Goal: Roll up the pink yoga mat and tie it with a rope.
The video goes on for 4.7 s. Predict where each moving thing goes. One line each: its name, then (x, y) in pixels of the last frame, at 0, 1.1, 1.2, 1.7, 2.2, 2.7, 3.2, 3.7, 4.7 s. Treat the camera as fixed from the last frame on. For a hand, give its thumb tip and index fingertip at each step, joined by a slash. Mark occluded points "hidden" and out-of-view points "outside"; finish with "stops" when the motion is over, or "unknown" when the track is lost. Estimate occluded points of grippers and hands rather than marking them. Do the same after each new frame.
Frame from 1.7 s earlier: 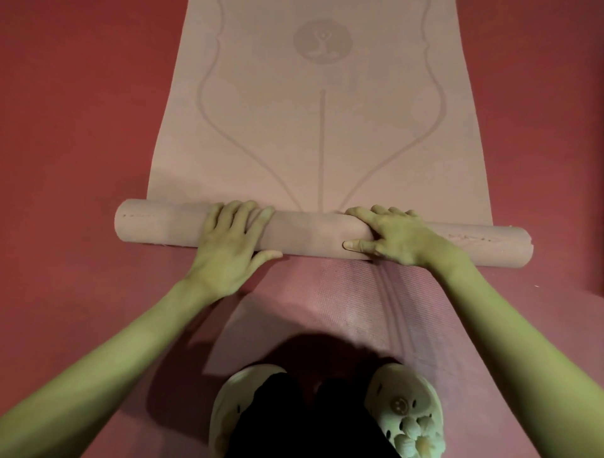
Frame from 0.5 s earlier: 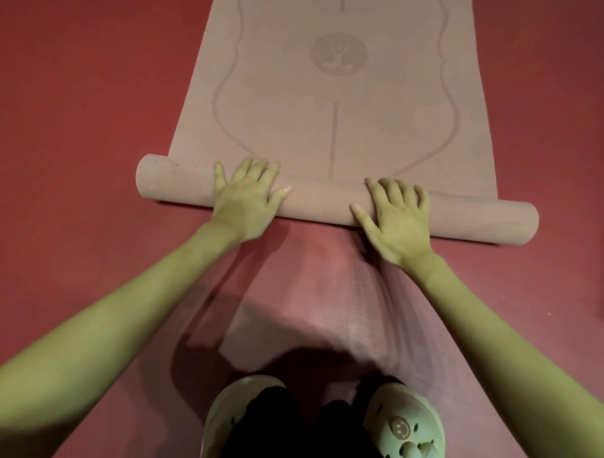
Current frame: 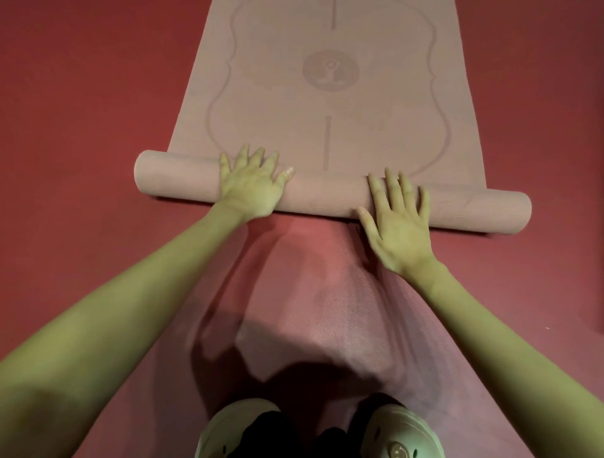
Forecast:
pink yoga mat: (330, 165) (335, 193) (333, 211) (328, 215) (332, 193) (332, 177) (332, 157) (333, 144) (327, 224)
left hand: (289, 168)/(275, 149) (301, 237)/(272, 197) (298, 259)/(271, 220) (298, 259)/(275, 224) (295, 232)/(292, 196) (293, 200)/(290, 164) (292, 165)/(289, 135) (288, 183)/(285, 132) (293, 273)/(284, 226)
right hand: (361, 208)/(373, 177) (363, 247)/(365, 204) (364, 268)/(362, 224) (360, 264)/(363, 226) (364, 209)/(366, 192) (358, 209)/(367, 185) (354, 200)/(370, 162) (362, 199)/(365, 142) (363, 287)/(353, 237)

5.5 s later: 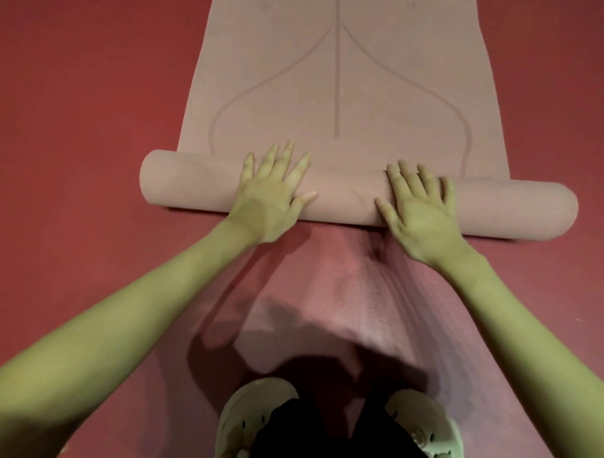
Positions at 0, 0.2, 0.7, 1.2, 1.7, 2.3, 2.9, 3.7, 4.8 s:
pink yoga mat: (349, 170) (351, 165) (356, 145) (356, 127) (341, 196) (330, 203) (329, 174) (331, 137) (322, 184)
left hand: (313, 191)/(305, 155) (313, 179)/(306, 144) (313, 162)/(307, 124) (308, 174)/(302, 108) (295, 248)/(284, 184) (294, 205)/(290, 173) (287, 198)/(281, 160) (294, 159)/(291, 118) (283, 248)/(293, 174)
right hand: (380, 198)/(392, 167) (379, 206)/(393, 171) (379, 196)/(396, 139) (383, 191)/(390, 120) (380, 265)/(375, 198) (365, 258)/(379, 200) (375, 176)/(382, 166) (367, 164)/(383, 126) (373, 256)/(373, 189)

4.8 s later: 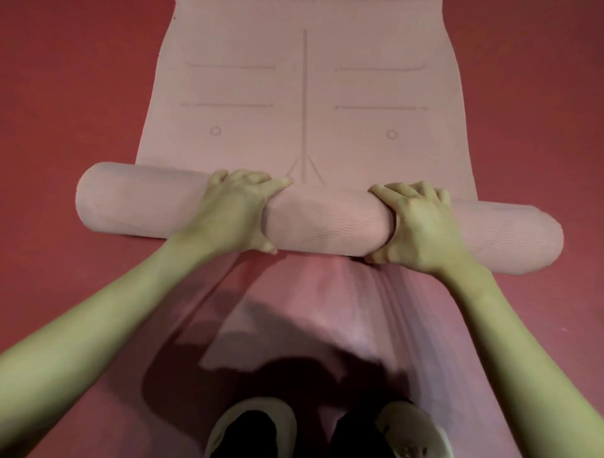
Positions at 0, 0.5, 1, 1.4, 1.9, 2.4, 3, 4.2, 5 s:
pink yoga mat: (316, 194) (316, 210) (317, 183) (317, 164) (319, 142) (321, 123) (318, 174) (313, 167) (314, 129)
left hand: (275, 260)/(286, 182) (301, 234)/(291, 183) (297, 205)/(287, 165) (293, 164)/(287, 137) (309, 168)/(296, 120) (301, 183)/(297, 97) (294, 235)/(289, 160) (305, 202)/(294, 156) (305, 177)/(305, 100)
right hand: (367, 269)/(368, 199) (364, 274)/(368, 198) (370, 184)/(374, 173) (377, 191)/(384, 159) (376, 148)/(385, 120) (367, 190)/(388, 103) (378, 239)/(386, 167) (370, 160)/(373, 146) (362, 198)/(375, 112)

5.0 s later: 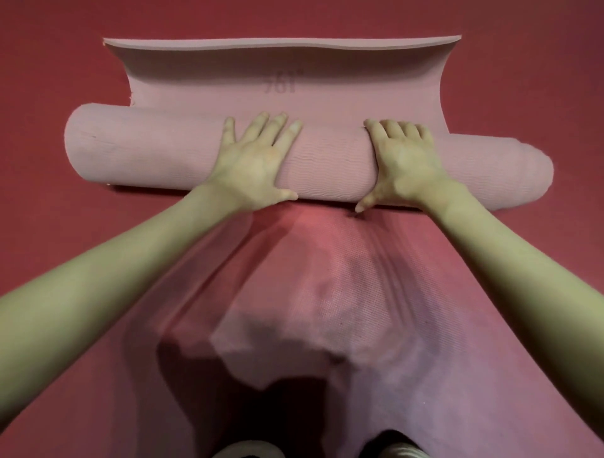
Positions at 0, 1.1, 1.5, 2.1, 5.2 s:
pink yoga mat: (307, 146) (304, 225) (312, 210) (316, 188) (367, 210)
left hand: (297, 196)/(297, 117) (316, 236)/(298, 177) (315, 199)/(296, 162) (318, 177)/(311, 128) unknown
right hand: (357, 218)/(370, 128) (359, 290)/(365, 202) (362, 226)/(380, 185) (357, 221)/(388, 166) (539, 232)/(535, 229)

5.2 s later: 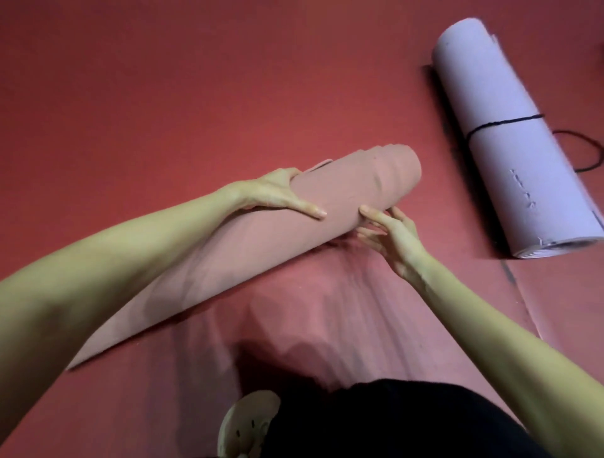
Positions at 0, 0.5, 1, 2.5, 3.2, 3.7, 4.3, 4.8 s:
pink yoga mat: (260, 244) (232, 88) outside outside outside outside outside outside
right hand: (360, 212)/(365, 208) outside unknown

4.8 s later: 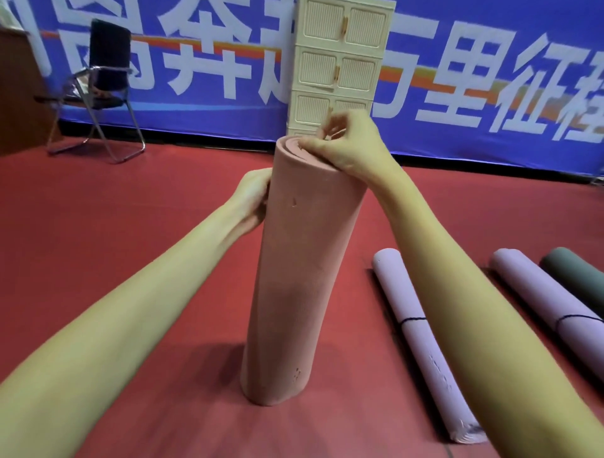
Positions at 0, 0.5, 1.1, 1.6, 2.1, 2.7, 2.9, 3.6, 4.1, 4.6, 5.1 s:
pink yoga mat: (297, 269) (299, 272) (300, 263) (315, 306) (333, 323) (356, 332) (357, 330) (353, 329) (362, 313) (339, 246) (318, 231)
black rope loop: (482, 340) (482, 340) (482, 340) (482, 340) (482, 340) (482, 340) (488, 338) (474, 342) (466, 305) (400, 162) (338, 119)
left hand: (290, 178)/(287, 177) (293, 179)/(304, 185) (291, 160)/(277, 183) (360, 248)/(361, 249) (414, 355)/(407, 288) (438, 367)/(431, 310) (436, 370)/(428, 311) (437, 370)/(428, 312) (437, 342)/(427, 277) (377, 233)/(361, 177) (313, 115)/(324, 144)
right hand: (295, 137)/(317, 142) (307, 219)/(335, 193) (325, 222)/(354, 203) (374, 305)/(387, 296) (434, 331)/(429, 328) (471, 342)/(462, 338) (466, 340)/(463, 346) (475, 339)/(468, 340) (458, 302)/(455, 295) (401, 172)/(399, 163) (349, 146)/(346, 121)

